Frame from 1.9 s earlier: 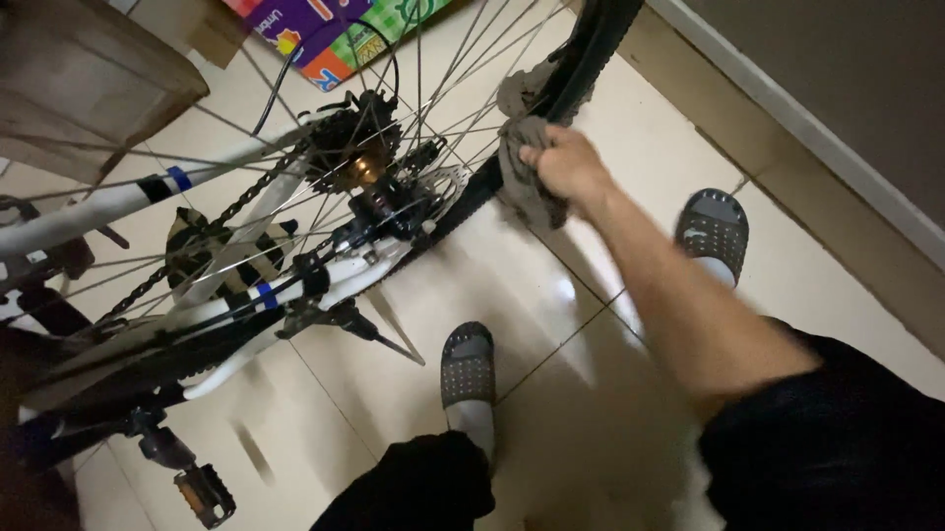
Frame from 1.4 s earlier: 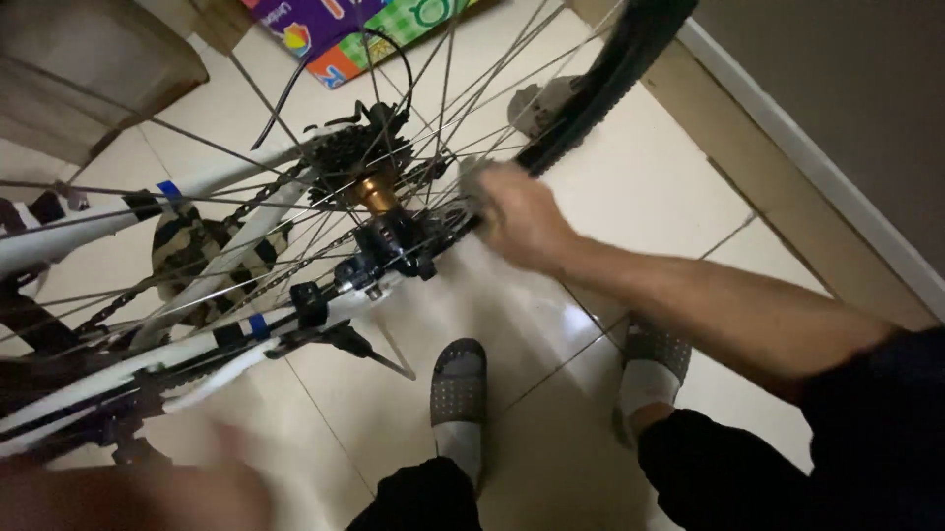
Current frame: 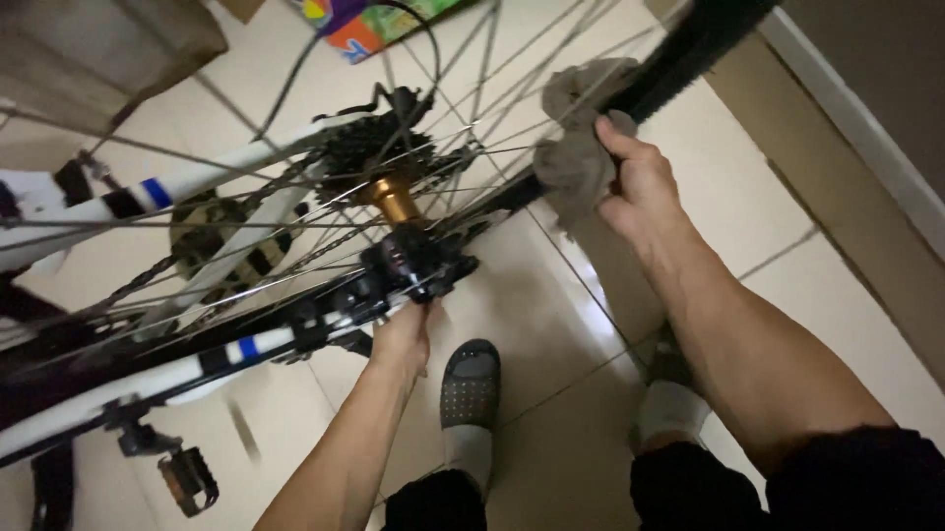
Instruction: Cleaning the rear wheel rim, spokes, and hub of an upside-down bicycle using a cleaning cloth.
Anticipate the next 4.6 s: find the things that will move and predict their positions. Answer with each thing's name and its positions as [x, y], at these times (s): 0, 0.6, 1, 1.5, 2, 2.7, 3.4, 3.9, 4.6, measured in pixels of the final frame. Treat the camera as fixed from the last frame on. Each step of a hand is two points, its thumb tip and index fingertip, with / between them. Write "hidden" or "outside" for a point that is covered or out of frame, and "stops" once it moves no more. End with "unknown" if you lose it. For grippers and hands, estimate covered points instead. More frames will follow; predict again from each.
grey cleaning cloth: [573, 173] [573, 175] [573, 172] [586, 164] [614, 103] [550, 152] [582, 174] [544, 173] [558, 155]
bicycle rear wheel with gold hub: [394, 199] [390, 202] [394, 203] [394, 210] [374, 204] [388, 205] stops
left hand: [442, 287]/[435, 280] [371, 367]/[344, 368] [235, 350]/[280, 338] [271, 326]/[287, 328] [273, 343]/[287, 326] [275, 335]/[293, 322] [262, 358]/[319, 369] [429, 331]/[443, 320] [429, 308]/[442, 283]
right hand: [599, 116]/[593, 127] [592, 130]/[589, 122] [592, 131]/[590, 121] [597, 121]/[605, 121] [632, 58]/[637, 37] [542, 193]/[538, 183] [573, 186]/[568, 165] [545, 187]/[536, 177] [560, 171]/[563, 182]

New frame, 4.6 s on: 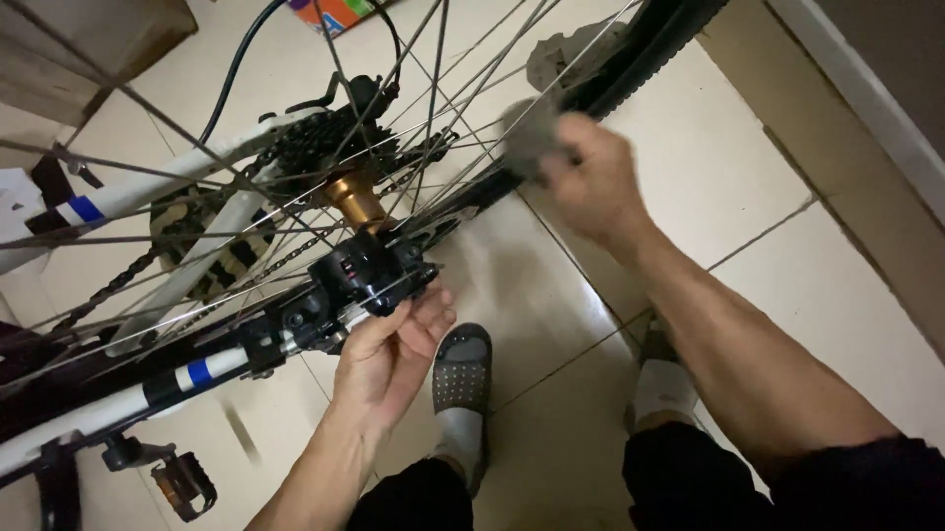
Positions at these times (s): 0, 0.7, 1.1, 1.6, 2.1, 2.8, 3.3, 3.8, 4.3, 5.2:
grey cleaning cloth: [532, 139] [477, 220] [487, 215] [459, 178] [484, 181] [477, 206] [481, 194] [478, 218] [474, 185] [451, 236]
right hand: [534, 155]/[537, 168] [497, 214]/[436, 187] [499, 213]/[442, 195] [500, 187]/[467, 187] [507, 162]/[485, 153] [494, 209]/[474, 171] [501, 197]/[481, 171] [487, 216]/[493, 197] [478, 202]/[478, 203] [450, 244]/[456, 243]

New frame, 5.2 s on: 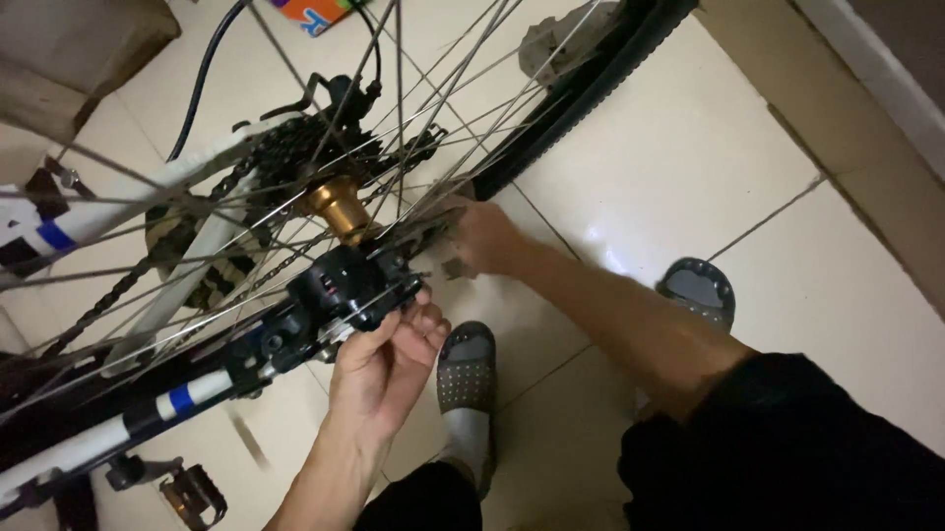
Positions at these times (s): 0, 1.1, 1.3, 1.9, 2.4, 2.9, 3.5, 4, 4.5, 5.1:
grey cleaning cloth: [449, 236] [552, 147] [564, 135] [605, 45] [593, 14] [492, 173] [483, 226] [445, 225] [450, 232] [422, 206]
right hand: [449, 244]/[454, 243] [578, 102]/[568, 103] [594, 88]/[584, 90] outside outside [497, 217]/[483, 189] [523, 193]/[454, 194] [456, 192]/[440, 191] [439, 209]/[419, 226] [471, 192]/[434, 177]

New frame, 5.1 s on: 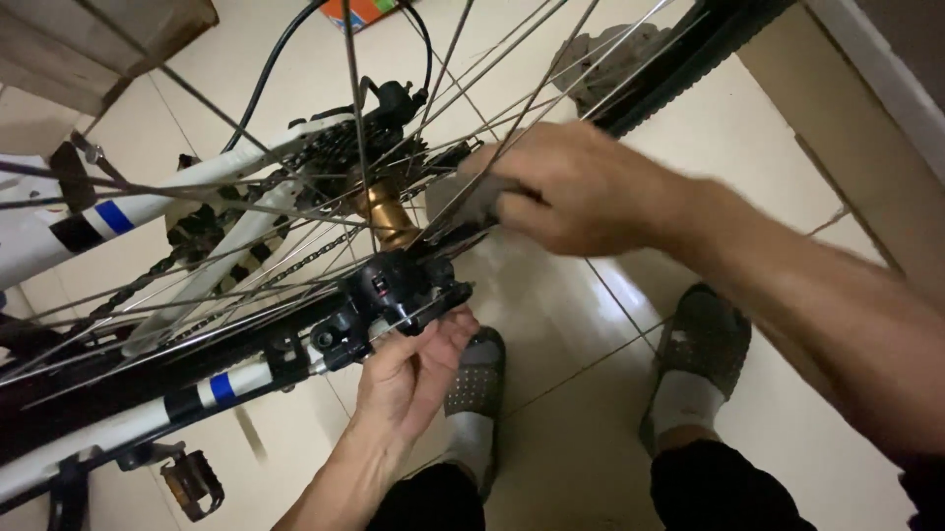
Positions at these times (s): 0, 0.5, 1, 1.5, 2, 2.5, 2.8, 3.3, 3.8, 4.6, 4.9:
grey cleaning cloth: [464, 204] [450, 186] [455, 212] [452, 188] [753, 98] [600, 131] [575, 144] [576, 158] [556, 147] [528, 173] [543, 156]
left hand: [431, 326]/[446, 294] [423, 333]/[442, 294] [427, 335]/[442, 297] [416, 329]/[435, 286] [391, 339]/[434, 290] [393, 342]/[437, 291] [395, 339]/[433, 298] [397, 333]/[440, 288] [404, 330]/[437, 295] [400, 333]/[436, 294] [411, 331]/[442, 295]
right hand: [515, 192]/[477, 174] [491, 176]/[478, 179] [531, 211]/[495, 235] [522, 170]/[501, 198] [793, 105]/[817, 66] [584, 135]/[595, 138] [562, 167]/[552, 145] [572, 138]/[572, 110] [571, 158]/[574, 174] [536, 174]/[525, 166] [555, 169]/[544, 155]

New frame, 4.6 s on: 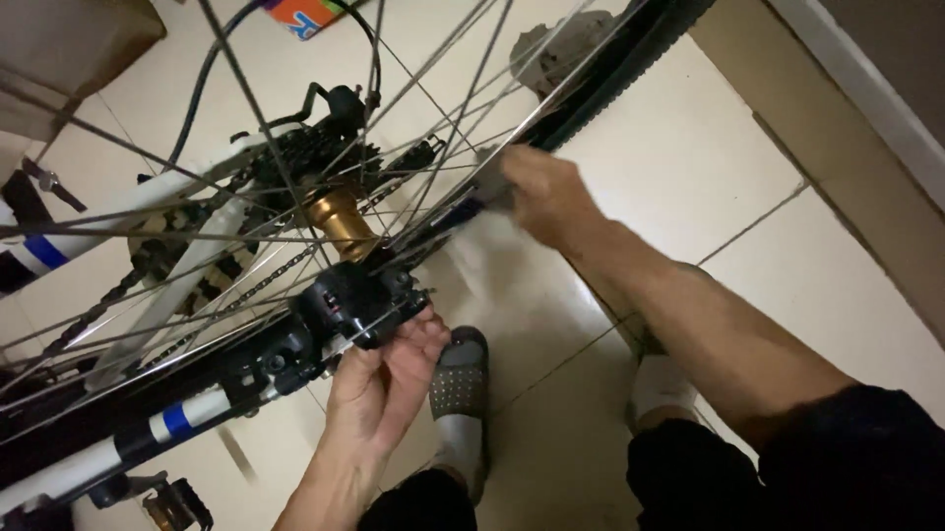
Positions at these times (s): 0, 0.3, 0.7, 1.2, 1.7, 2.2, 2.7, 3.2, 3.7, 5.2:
grey cleaning cloth: [495, 180] [509, 163] [513, 168] [466, 218] [460, 221] [454, 226] [458, 223] [505, 170] [480, 226] [583, 95]
left hand: [368, 343]/[405, 304] [381, 341]/[411, 303] [377, 343]/[406, 317] [378, 343]/[407, 306] [386, 340]/[412, 303] [387, 336]/[415, 307] [398, 329]/[407, 304] [391, 326]/[409, 300] [395, 324]/[408, 298] [402, 322]/[406, 296]
right hand: [503, 181]/[492, 174] [521, 175]/[509, 162] [540, 173]/[513, 152] [466, 208]/[453, 205] [449, 220]/[432, 214] [436, 231]/[412, 212] [468, 221]/[449, 223] [533, 173]/[523, 168] [474, 216]/[473, 206] [608, 51]/[616, 43]

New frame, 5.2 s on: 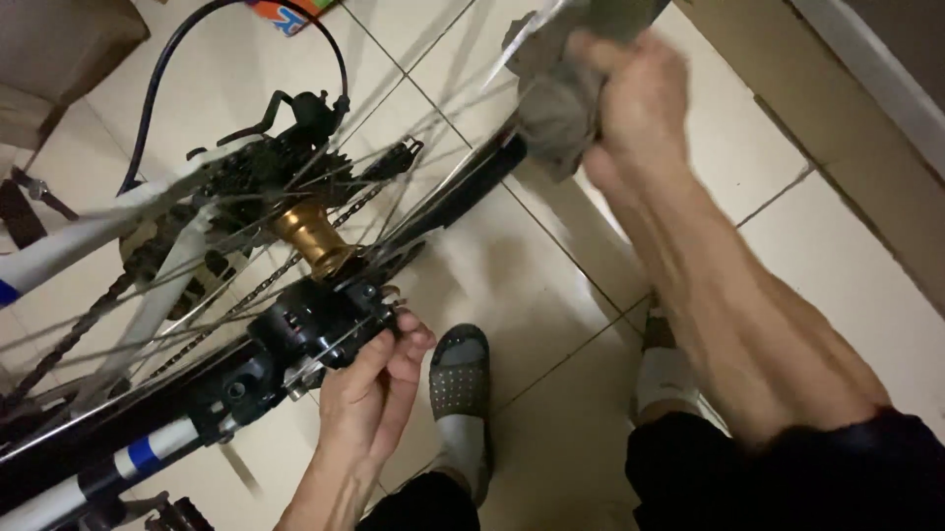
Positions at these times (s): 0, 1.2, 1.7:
grey cleaning cloth: [561, 96] [603, 8] [611, 15]
right hand: [584, 49]/[593, 41] [620, 55]/[592, 3] [627, 53]/[617, 38]

